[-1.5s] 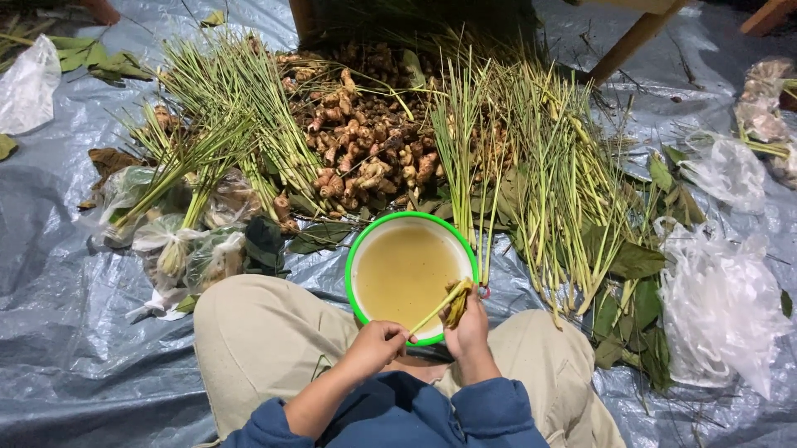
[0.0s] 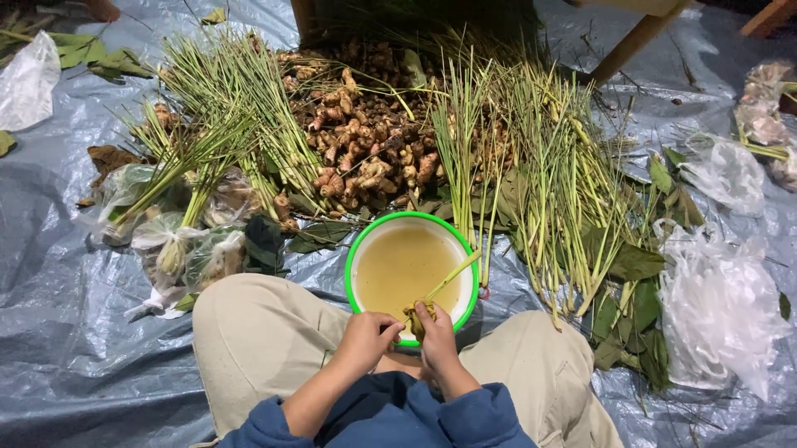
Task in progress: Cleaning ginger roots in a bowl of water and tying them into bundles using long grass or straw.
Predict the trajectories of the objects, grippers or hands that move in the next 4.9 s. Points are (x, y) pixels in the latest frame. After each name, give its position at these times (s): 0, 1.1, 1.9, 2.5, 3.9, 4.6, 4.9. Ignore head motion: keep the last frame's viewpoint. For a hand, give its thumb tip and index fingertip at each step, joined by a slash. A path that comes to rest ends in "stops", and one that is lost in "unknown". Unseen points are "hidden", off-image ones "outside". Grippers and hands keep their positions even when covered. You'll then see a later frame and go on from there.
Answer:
yellow-brown cleaning cloth: (420, 317) (447, 307) (457, 303) (462, 302) (473, 298) (438, 309) (426, 316)
lemongrass stalk: (430, 296) (421, 318) (417, 322) (416, 325) (418, 326) (429, 311) (431, 294)
left hand: (398, 329)/(398, 338) (390, 338)/(391, 353) (384, 344)/(381, 360) (380, 346)/(377, 362) (384, 348)/(381, 363) (402, 336)/(403, 347) (398, 325)/(410, 337)
right hand: (421, 305)/(414, 308) (455, 292)/(445, 294) (467, 289)/(457, 287) (472, 287)/(463, 285) (486, 286)/(469, 281) (449, 296)/(433, 294) (431, 301)/(420, 302)

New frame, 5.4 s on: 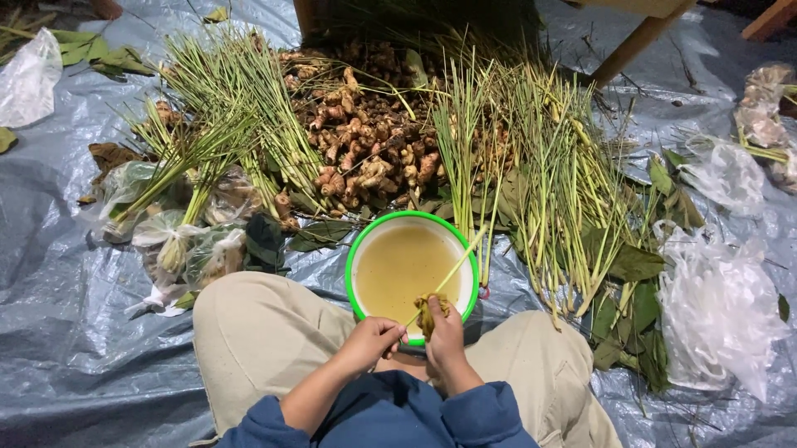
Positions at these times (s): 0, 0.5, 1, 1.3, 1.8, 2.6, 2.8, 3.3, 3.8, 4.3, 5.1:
yellow-brown cleaning cloth: (428, 312) (415, 319) (436, 309) (444, 307) (452, 305) (457, 303) (439, 310) (408, 322) (417, 319) (433, 312) (465, 302)
lemongrass stalk: (435, 291) (426, 294) (429, 305) (424, 312) (417, 320) (427, 318) (431, 306) (421, 292) (427, 297) (426, 308) (430, 315)
left hand: (401, 330)/(404, 346) (399, 321)/(399, 338) (394, 333)/(391, 345) (387, 339)/(381, 350) (378, 345)/(368, 358) (394, 339)/(386, 356) (398, 334)/(391, 350) (393, 327)/(390, 336) (396, 329)/(393, 348) (393, 335)/(386, 354) (394, 338)/(385, 358)
right hand: (436, 299)/(425, 300) (416, 307)/(410, 313) (442, 296)/(435, 297) (451, 294)/(443, 295) (462, 291)/(453, 289) (471, 290)/(456, 286) (449, 296)/(439, 293) (410, 313)/(399, 313) (422, 306)/(414, 309) (441, 297)/(433, 297) (477, 288)/(466, 285)

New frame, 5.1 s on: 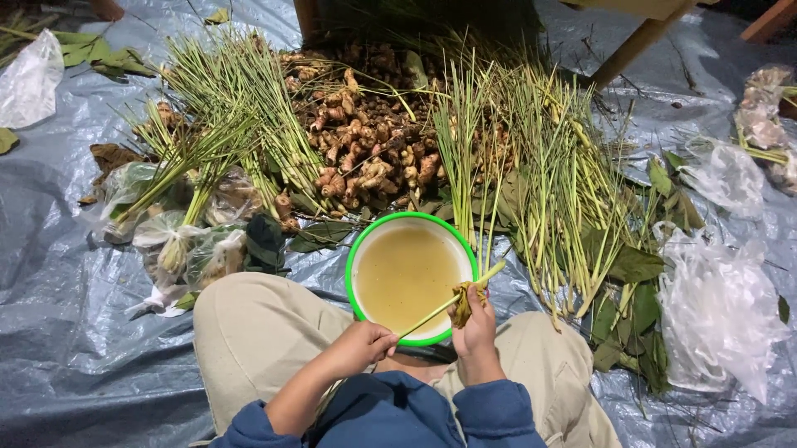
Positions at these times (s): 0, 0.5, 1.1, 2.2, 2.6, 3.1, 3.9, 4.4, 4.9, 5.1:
yellow-brown cleaning cloth: (464, 302) (477, 300) (475, 299) (416, 321) (427, 318) (430, 316) (444, 309) (453, 306) (462, 303) (466, 302)
lemongrass stalk: (430, 316) (427, 317) (432, 314) (424, 300) (421, 312) (419, 315) (412, 322) (411, 327) (410, 332) (410, 335)
left hand: (394, 339)/(385, 359) (384, 338)/(374, 355) (403, 323)/(410, 340) (397, 330)/(398, 334) (390, 339)/(390, 336) (385, 341)/(384, 338) (376, 348)/(377, 348) (373, 354)/(374, 354) (373, 358)/(376, 360) (372, 361)/(375, 366)
right hand: (476, 288)/(466, 286) (492, 286)/(480, 284) (489, 287)/(473, 284) (415, 313)/(406, 315) (429, 305)/(420, 307) (434, 302)/(425, 303) (448, 297)/(439, 295) (461, 294)/(452, 294) (471, 291)/(463, 289) (474, 290)/(466, 288)

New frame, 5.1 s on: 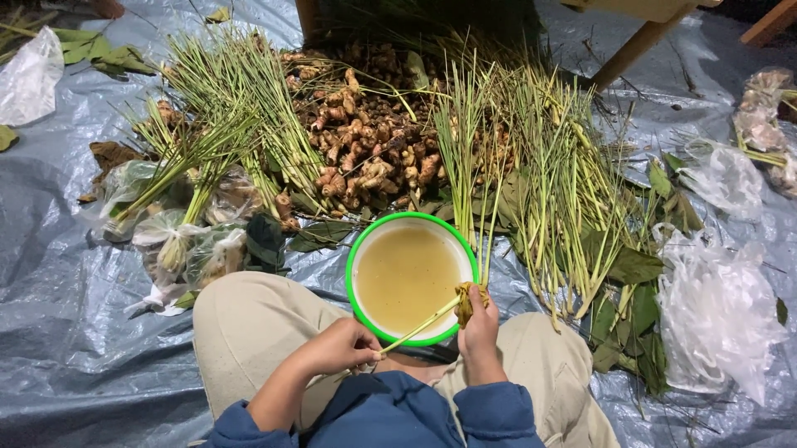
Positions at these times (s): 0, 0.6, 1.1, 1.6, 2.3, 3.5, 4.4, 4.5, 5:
yellow-brown cleaning cloth: (467, 301) (467, 308) (470, 305) (478, 299) (416, 319) (447, 309) (482, 299) (482, 299) (491, 295)
lemongrass stalk: (411, 333) (410, 329) (415, 325) (430, 336) (424, 292) (429, 317) (434, 329) (434, 329) (424, 314)
left hand: (373, 359)/(375, 364) (370, 347)/(373, 353) (383, 339)/(383, 349) (405, 353)/(411, 363) (399, 327)/(407, 333) (406, 339)/(405, 353) (409, 348)/(406, 365) (408, 350)/(407, 366) (391, 329)/(393, 339)
right hand: (476, 289)/(467, 287) (485, 287)/(466, 291) (493, 284)/(472, 285) (505, 286)/(477, 287) (419, 307)/(410, 312) (453, 294)/(443, 295) (493, 286)/(481, 286) (496, 285)/(484, 285) (501, 283)/(491, 281)

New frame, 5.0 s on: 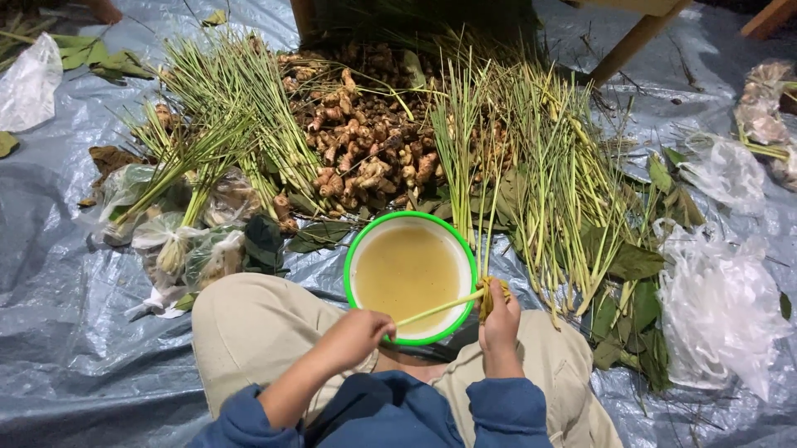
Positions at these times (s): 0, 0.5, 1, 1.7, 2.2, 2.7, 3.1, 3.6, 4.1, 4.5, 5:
yellow-brown cleaning cloth: (488, 295) (440, 306) (449, 300) (498, 283) (509, 288) (503, 285) (484, 287) (478, 299) (517, 307) (530, 310) (552, 320)
lemongrass stalk: (421, 315) (399, 261) (460, 232) (502, 187) (490, 197) (486, 204) (482, 204) (485, 204) (491, 211) stops
left hand: (387, 331)/(390, 340) (377, 226)/(373, 228) (452, 201)/(491, 197) (488, 249)/(484, 235) (476, 248)/(470, 240) (468, 245)/(468, 237) (467, 248)/(467, 238) (494, 243)/(484, 235) (552, 305)/(559, 305) (567, 258)/(577, 240) (559, 310)/(575, 309)
right hand: (498, 283)/(488, 281) (432, 307)/(428, 313) (442, 298)/(440, 302) (499, 278)/(493, 276) (511, 282)/(505, 278) (505, 279)/(496, 274) (486, 281)/(474, 279) (475, 294)/(466, 294) (518, 302)/(507, 315) (536, 309)/(523, 321) (557, 323)/(548, 335)

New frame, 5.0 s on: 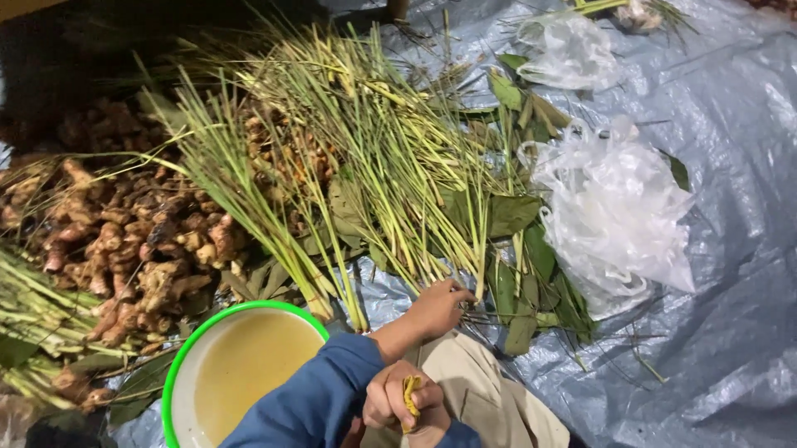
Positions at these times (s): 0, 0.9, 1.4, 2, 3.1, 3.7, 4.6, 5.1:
yellow-brown cleaning cloth: (410, 398) (413, 388) (393, 387) (352, 387) (341, 389) (326, 383) (319, 398) (324, 389)
lemongrass stalk: (481, 214) (472, 205) (384, 244) (326, 306) (327, 317) (311, 313) (308, 318) (322, 308)
left hand: (457, 312)/(473, 301) (456, 290)/(457, 270) (364, 343)/(373, 312) (326, 418)/(327, 374) (311, 405)/(319, 403) (316, 413)/(326, 400) (308, 409)/(311, 432) (301, 404)/(312, 428)
right hand: (416, 399)/(411, 421) (418, 387)/(413, 410) (408, 361)/(385, 393) (370, 358)/(336, 347) (350, 360)/(331, 356) (332, 359)/(329, 351) (305, 390)/(313, 395) (314, 376)/(319, 378)

